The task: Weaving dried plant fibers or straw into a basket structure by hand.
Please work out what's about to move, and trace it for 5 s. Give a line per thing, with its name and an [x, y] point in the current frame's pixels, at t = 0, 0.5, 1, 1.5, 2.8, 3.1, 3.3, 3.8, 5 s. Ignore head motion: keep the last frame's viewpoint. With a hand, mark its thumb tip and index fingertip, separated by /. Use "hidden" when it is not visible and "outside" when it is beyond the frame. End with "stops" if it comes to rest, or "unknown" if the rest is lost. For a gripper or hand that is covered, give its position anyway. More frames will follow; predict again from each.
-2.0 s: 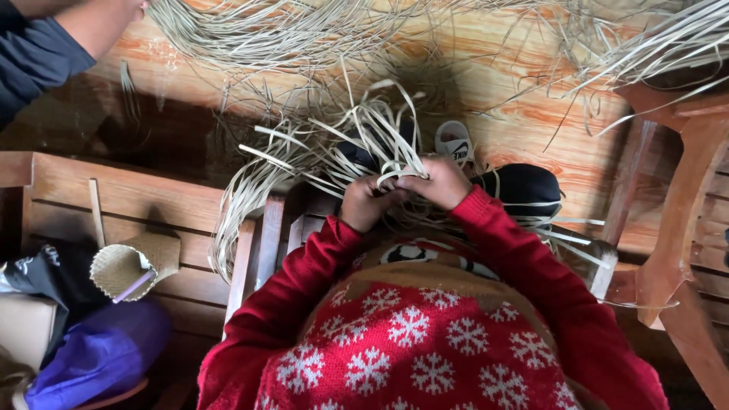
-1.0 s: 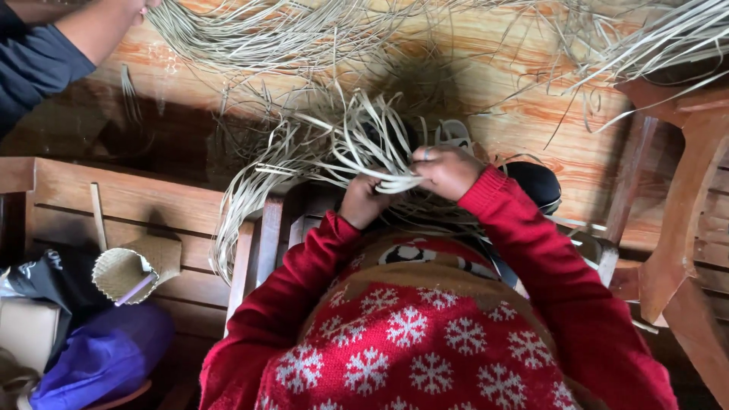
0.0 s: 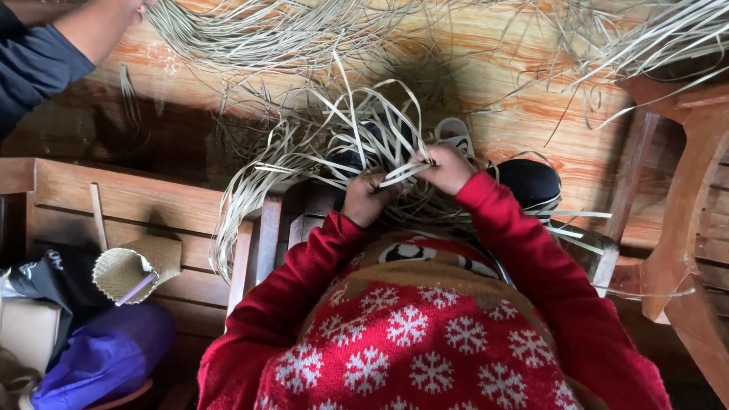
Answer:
partly woven straw basket: [396, 175] [390, 180] [394, 177] [393, 175] [393, 186] [399, 177] [397, 165] [398, 195] [390, 169]
left hand: [406, 187]/[396, 194] [397, 184]/[395, 175] [394, 184]/[396, 184] [399, 195]/[395, 197] [389, 190]/[389, 184] [399, 179]/[391, 184] [400, 176]/[391, 182] [212, 23]/[221, 38] [386, 176]/[383, 173]
right hand: [404, 175]/[413, 163] [395, 202]/[422, 206] [400, 195]/[401, 190] [395, 178]/[394, 177] [390, 210]/[419, 203] [423, 173]/[441, 147] [394, 222]/[400, 200] [410, 224]/[413, 223] [446, 233]/[446, 199]

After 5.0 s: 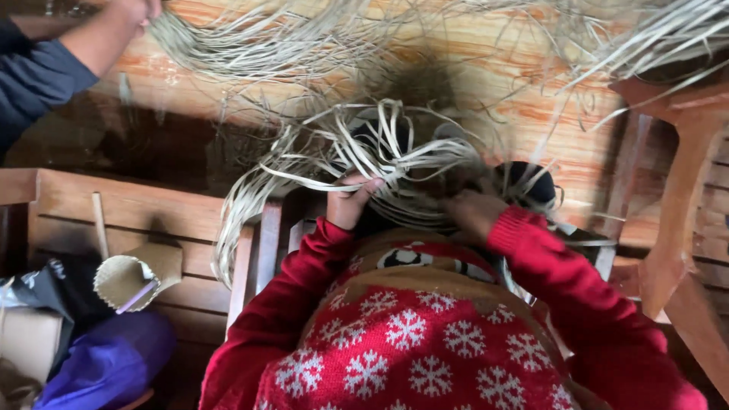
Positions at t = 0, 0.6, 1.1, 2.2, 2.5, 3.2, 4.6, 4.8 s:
left hand: [386, 182]/[383, 178] [394, 176]/[391, 169] [400, 176]/[402, 169] [405, 191]/[398, 186] [405, 191]/[402, 188] [410, 190]/[402, 187] [403, 182]/[400, 179] [401, 180]/[400, 177]
right hand: [445, 237]/[445, 203] [399, 187]/[401, 190] [403, 189]/[404, 184] [411, 180]/[407, 167] [405, 175]/[402, 173] [403, 171]/[408, 169] [403, 200]/[419, 214] [399, 194]/[410, 206]

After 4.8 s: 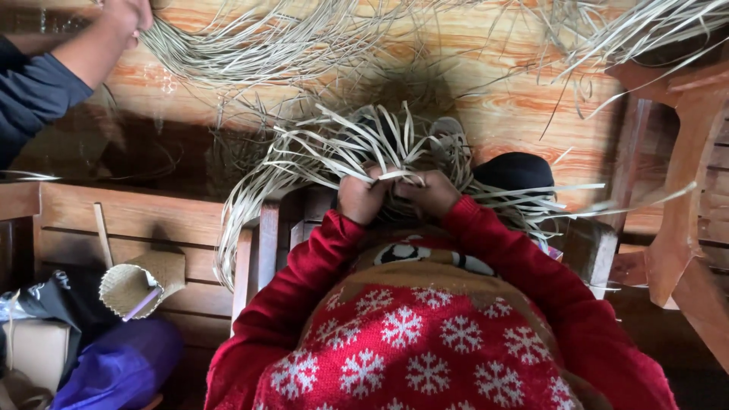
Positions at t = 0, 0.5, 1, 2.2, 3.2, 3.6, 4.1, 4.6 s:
partly woven straw basket: [394, 177] [392, 173] [388, 173] [390, 176] [376, 184] stops
left hand: [395, 176]/[395, 173] [398, 175]/[392, 172] [402, 183]/[396, 174] [393, 181]/[389, 169] [379, 177]/[376, 178] [381, 185]/[371, 180] stops
right hand: [394, 190]/[406, 202] [396, 174]/[400, 176] [392, 171]/[392, 173] [394, 192]/[417, 185] [383, 194]/[394, 191] [381, 193]/[392, 182] [381, 194]/[396, 185] [383, 203]/[403, 210]

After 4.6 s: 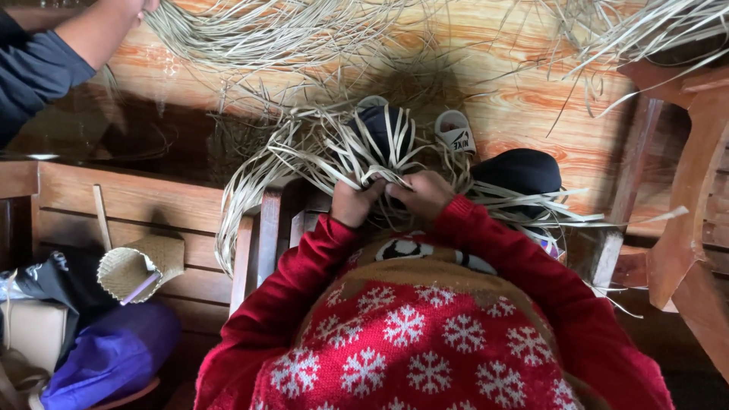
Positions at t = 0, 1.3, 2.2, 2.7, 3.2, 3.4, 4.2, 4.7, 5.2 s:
left hand: [388, 175]/[382, 170] [400, 181]/[391, 174] [248, 14]/[257, 33] [333, 165]/[324, 157] [369, 165]/[364, 160] [385, 178]/[376, 165] [393, 182]/[381, 175] [372, 162]/[366, 161] [384, 168]/[370, 165]
right hand: [387, 196]/[407, 204] [397, 175]/[401, 180] [410, 213]/[416, 220] [405, 203]/[403, 191] [409, 182]/[403, 172] [410, 199]/[406, 176] [379, 165]/[383, 161] [373, 224]/[391, 190] [543, 174]/[531, 172]

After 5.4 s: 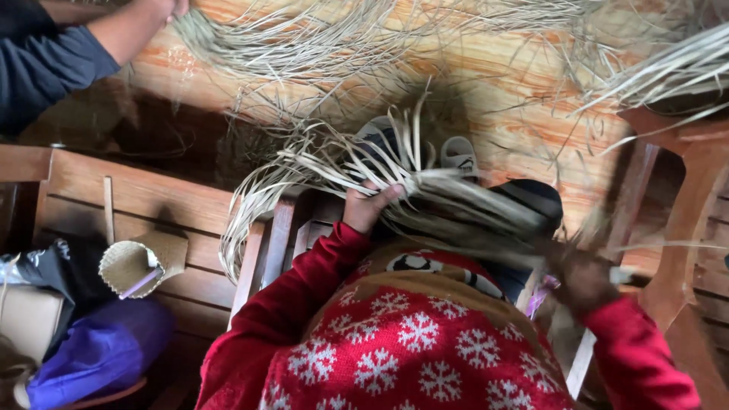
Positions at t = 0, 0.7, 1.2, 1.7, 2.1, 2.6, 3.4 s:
partly woven straw basket: [404, 184] [396, 196] [403, 208] [387, 197] stops
left hand: [398, 189]/[380, 191] [385, 236]/[371, 192] [410, 180]/[390, 178] [245, 134]/[242, 116] [253, 174]/[245, 182] [250, 186]/[248, 186] [209, 184]/[211, 185]
right hand: [550, 267]/[533, 246] [417, 184]/[428, 188] [471, 251]/[468, 242] [539, 273]/[532, 270] [536, 238]/[543, 247] [532, 238]/[541, 251] [526, 210]/[529, 207]

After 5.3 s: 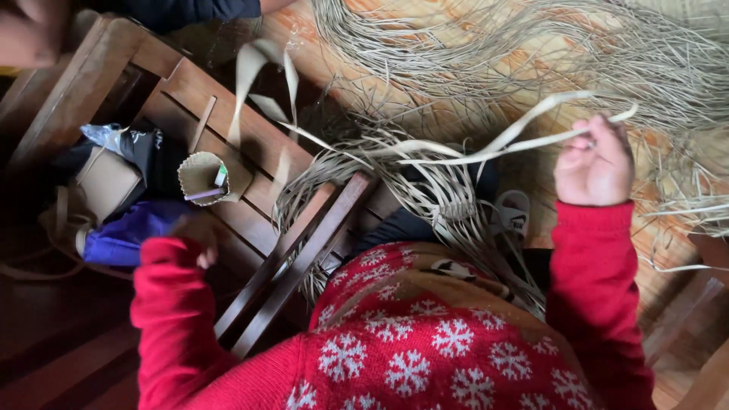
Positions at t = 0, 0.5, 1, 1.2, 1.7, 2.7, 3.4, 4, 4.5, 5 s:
single long straw strip: [484, 156] [485, 174] [559, 180] [525, 183] [478, 163] [418, 167] [433, 188] [399, 178] [398, 182] [446, 200]
left hand: [179, 225]/[189, 218] [259, 200]/[254, 197] [449, 171]/[457, 174] [455, 178]/[459, 178] [424, 156]/[419, 156] [343, 135]/[347, 134] [408, 180]/[412, 176] [337, 143]/[337, 143] [338, 140]/[342, 133] [453, 210]/[446, 201]
right hand: [591, 120]/[593, 116] [543, 150]/[533, 150] [701, 194]/[702, 195] [606, 202]/[607, 197] [533, 187]/[529, 186] [489, 214]/[488, 219] [466, 203]/[464, 206] [468, 211]/[468, 209] [466, 210]/[465, 209] [467, 203]/[466, 201]

